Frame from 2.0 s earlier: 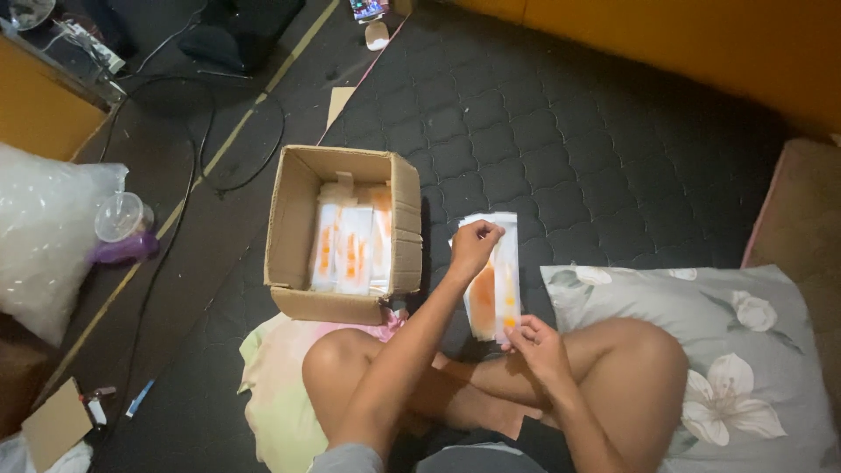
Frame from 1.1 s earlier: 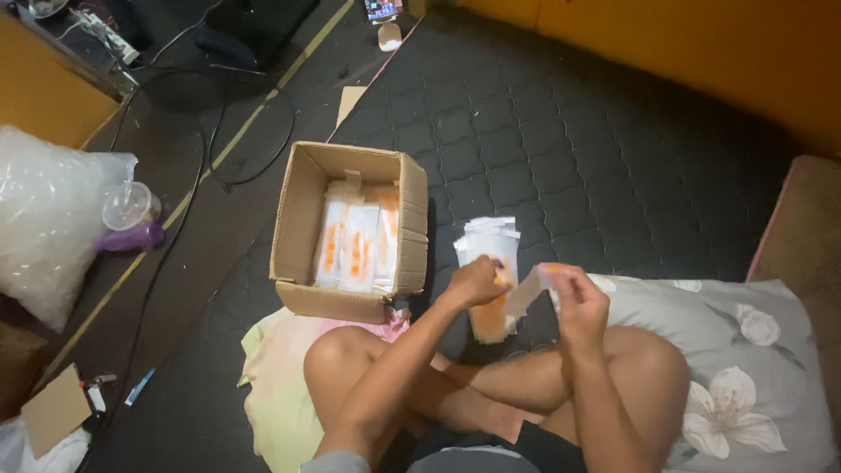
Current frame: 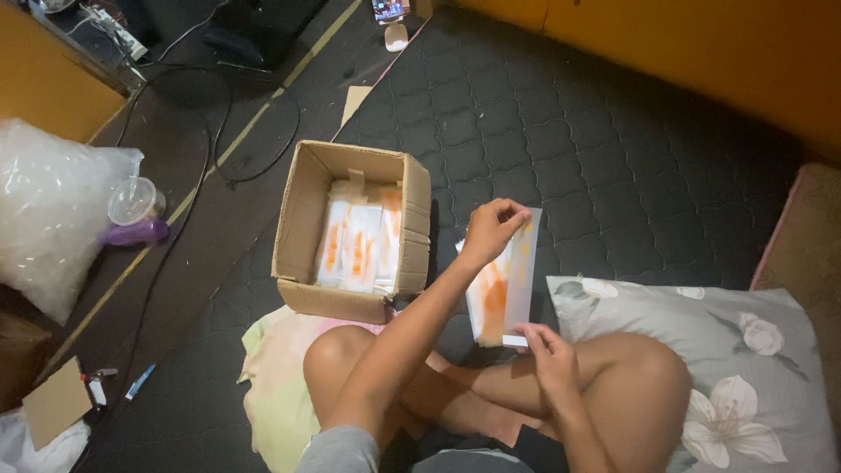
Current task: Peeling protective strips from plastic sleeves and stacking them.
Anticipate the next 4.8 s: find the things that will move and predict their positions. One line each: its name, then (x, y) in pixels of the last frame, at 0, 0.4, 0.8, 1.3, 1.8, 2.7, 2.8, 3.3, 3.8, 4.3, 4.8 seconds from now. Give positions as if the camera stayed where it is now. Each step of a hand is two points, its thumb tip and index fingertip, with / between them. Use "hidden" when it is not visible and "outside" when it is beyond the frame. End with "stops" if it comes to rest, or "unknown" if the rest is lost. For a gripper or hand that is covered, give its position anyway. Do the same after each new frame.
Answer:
translucent plastic sleeve with orange stains: (520, 279) (520, 279) (518, 279) (529, 275) (561, 294) (515, 276) (516, 275) (521, 275) (523, 276) (536, 294) (527, 311)
left hand: (527, 212)/(527, 220) (523, 213)/(524, 220) (521, 215)/(521, 222) (508, 213)/(510, 218) (510, 285)/(508, 283) (452, 266)/(451, 264) (453, 267)/(452, 266) (454, 266)/(454, 265) (456, 266)/(455, 266) (473, 315)/(479, 300) (541, 261)/(543, 258)
right hand: (530, 329)/(514, 329) (528, 329)/(514, 328) (526, 328)/(512, 331) (544, 324)/(549, 325) (532, 295)/(532, 295) (555, 282)/(557, 284) (558, 281)/(559, 282) (561, 281)/(563, 283) (563, 283)/(564, 284) (571, 269)/(568, 271) (538, 281)/(535, 279)

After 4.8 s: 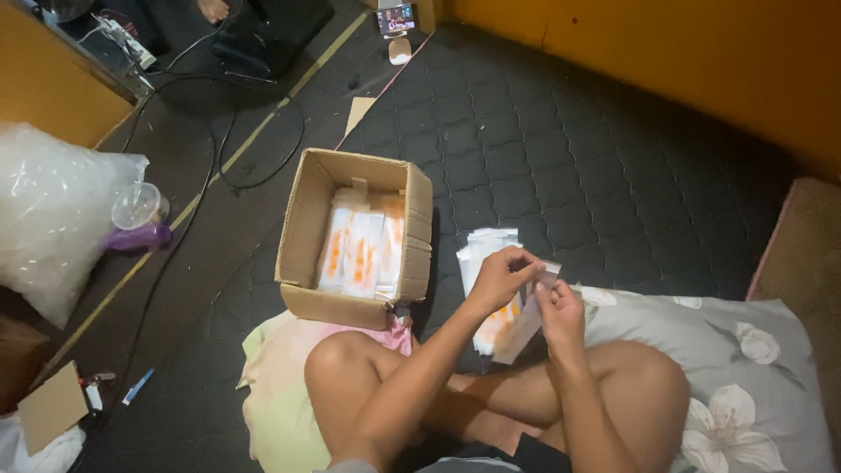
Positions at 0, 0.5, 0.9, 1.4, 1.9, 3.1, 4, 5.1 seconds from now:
translucent plastic sleeve with orange stains: (527, 317) (519, 293) (517, 295) (518, 294) (542, 282) (523, 276) (517, 274) (503, 318)
left hand: (541, 267)/(542, 264) (521, 229)/(521, 235) (518, 230)/(518, 236) (519, 231)/(520, 237) (492, 249)/(488, 253) (460, 264)/(461, 261) (454, 264)/(458, 259) (505, 266)/(508, 266)
right hand: (537, 287)/(534, 286) (519, 331)/(516, 326) (518, 335)/(514, 330) (520, 335)/(515, 330) (591, 310)/(594, 306) (565, 288)/(570, 290) (565, 283)/(569, 283) (506, 279)/(531, 248)

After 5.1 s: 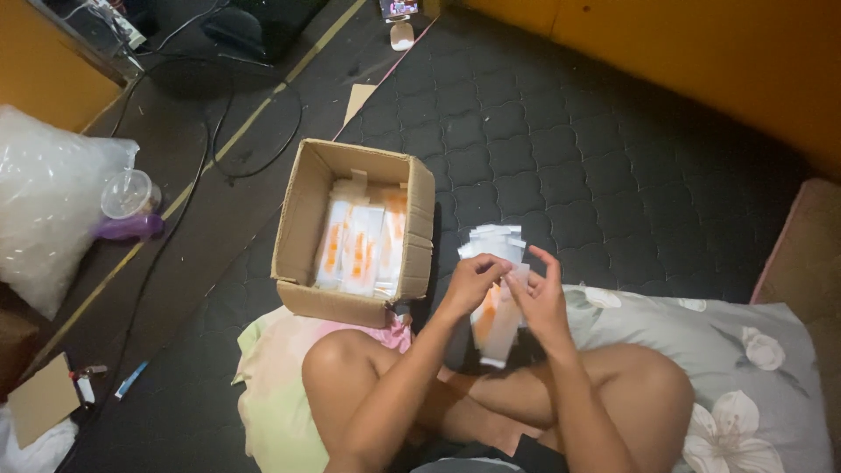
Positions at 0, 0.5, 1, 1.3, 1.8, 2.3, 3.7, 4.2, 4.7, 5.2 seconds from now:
translucent plastic sleeve with orange stains: (505, 319) (494, 295) (493, 293) (492, 293) (492, 293) (527, 287) (508, 284) (507, 281) (512, 281) (530, 307)
left hand: (508, 265)/(510, 266) (490, 227)/(495, 231) (490, 228)/(497, 231) (491, 227)/(497, 231) (490, 228)/(495, 232) (462, 260)/(462, 262) (440, 279)/(440, 279) (439, 279)/(439, 277) (441, 269)/(441, 266) (486, 314)/(488, 311)
right hand: (509, 280)/(535, 248) (499, 335)/(498, 324) (497, 348)/(497, 338) (494, 348)/(495, 338) (495, 348)/(497, 339) (582, 312)/(579, 304) (559, 289)/(562, 298) (561, 286)/(563, 296) (563, 290)/(557, 294) (558, 286)/(543, 286)

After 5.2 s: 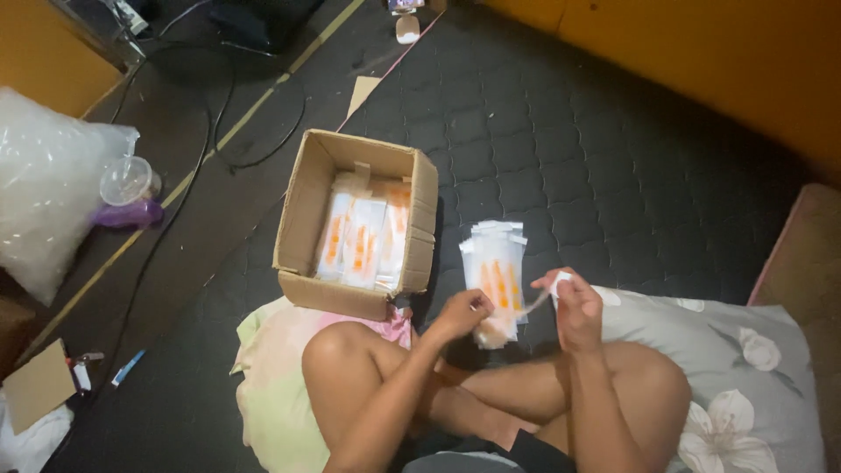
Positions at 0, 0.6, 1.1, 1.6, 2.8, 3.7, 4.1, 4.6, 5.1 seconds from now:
translucent plastic sleeve with orange stains: (532, 304) (506, 292) (499, 276) (495, 278) (494, 286) (484, 283) stops
translucent plastic sleeve with orange spots: hidden hidden hidden hidden hidden hidden (359, 240) (397, 243) (508, 290)
left hand: (487, 309)/(489, 306) (500, 249)/(498, 250) (489, 220)/(488, 221) (489, 222)/(488, 222) (502, 245)/(495, 230) (371, 267)/(365, 257) (348, 234)/(348, 202) (355, 253)/(352, 250) (458, 291)/(458, 283)
right hand: (562, 283)/(547, 282) (513, 286)/(508, 281) (510, 321)/(505, 316) (505, 324)/(501, 317) (497, 321)/(501, 309) (367, 268)/(378, 265) (376, 249)/(377, 253) (423, 246)/(429, 217) (492, 315)/(507, 307)

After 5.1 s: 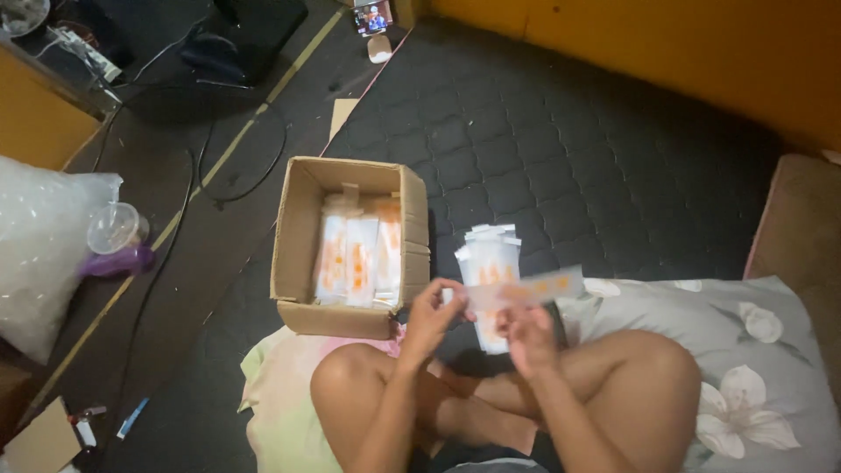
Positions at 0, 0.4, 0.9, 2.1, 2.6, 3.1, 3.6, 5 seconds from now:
translucent plastic sleeve with orange spots: (515, 292) (520, 310) (486, 295) (483, 285) (482, 287) (494, 291) (521, 314) (496, 311)
left hand: (466, 299)/(465, 291) (465, 303)/(462, 296) (434, 289)/(434, 285) (431, 278)/(432, 276) (431, 281)/(431, 279) (446, 308)/(447, 304) (492, 298)/(492, 288) (483, 246)/(485, 251)
right hand: (502, 319)/(516, 310) (500, 303)/(503, 297) (551, 300)/(552, 295) (549, 288)/(550, 287) (548, 289)/(550, 288) (555, 278)/(556, 273) (523, 286)/(525, 268) (500, 350)/(503, 336)

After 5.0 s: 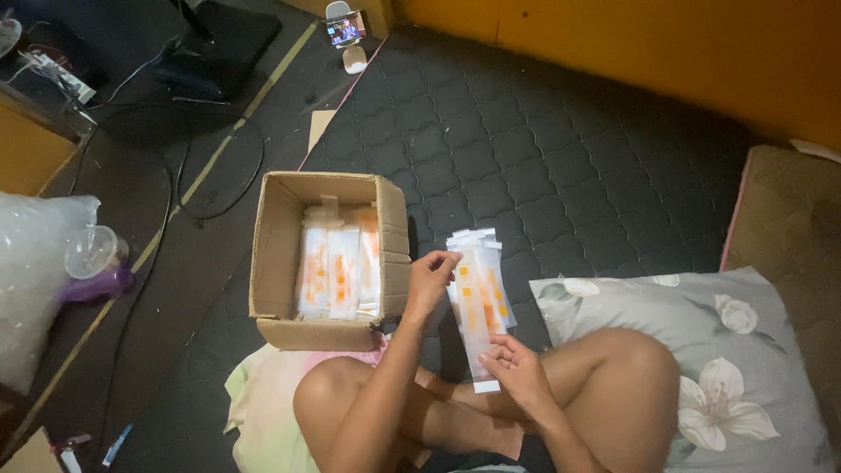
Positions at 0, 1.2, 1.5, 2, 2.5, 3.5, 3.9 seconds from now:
translucent plastic sleeve with orange spots: (474, 319) (485, 313) (508, 306) (507, 315) (476, 308) (481, 309) (487, 306)
left hand: (458, 255)/(461, 260) (442, 257)/(445, 260) (436, 300)/(437, 297) (434, 314)/(435, 314) (408, 313)/(405, 308) (413, 312)/(412, 312) (419, 320)/(418, 315)
right hand: (481, 358)/(484, 344) (511, 340)/(511, 336) (542, 311)/(542, 334) (488, 313)/(484, 307) (514, 307)/(515, 307) (523, 306)/(524, 310) (526, 302)/(529, 305)

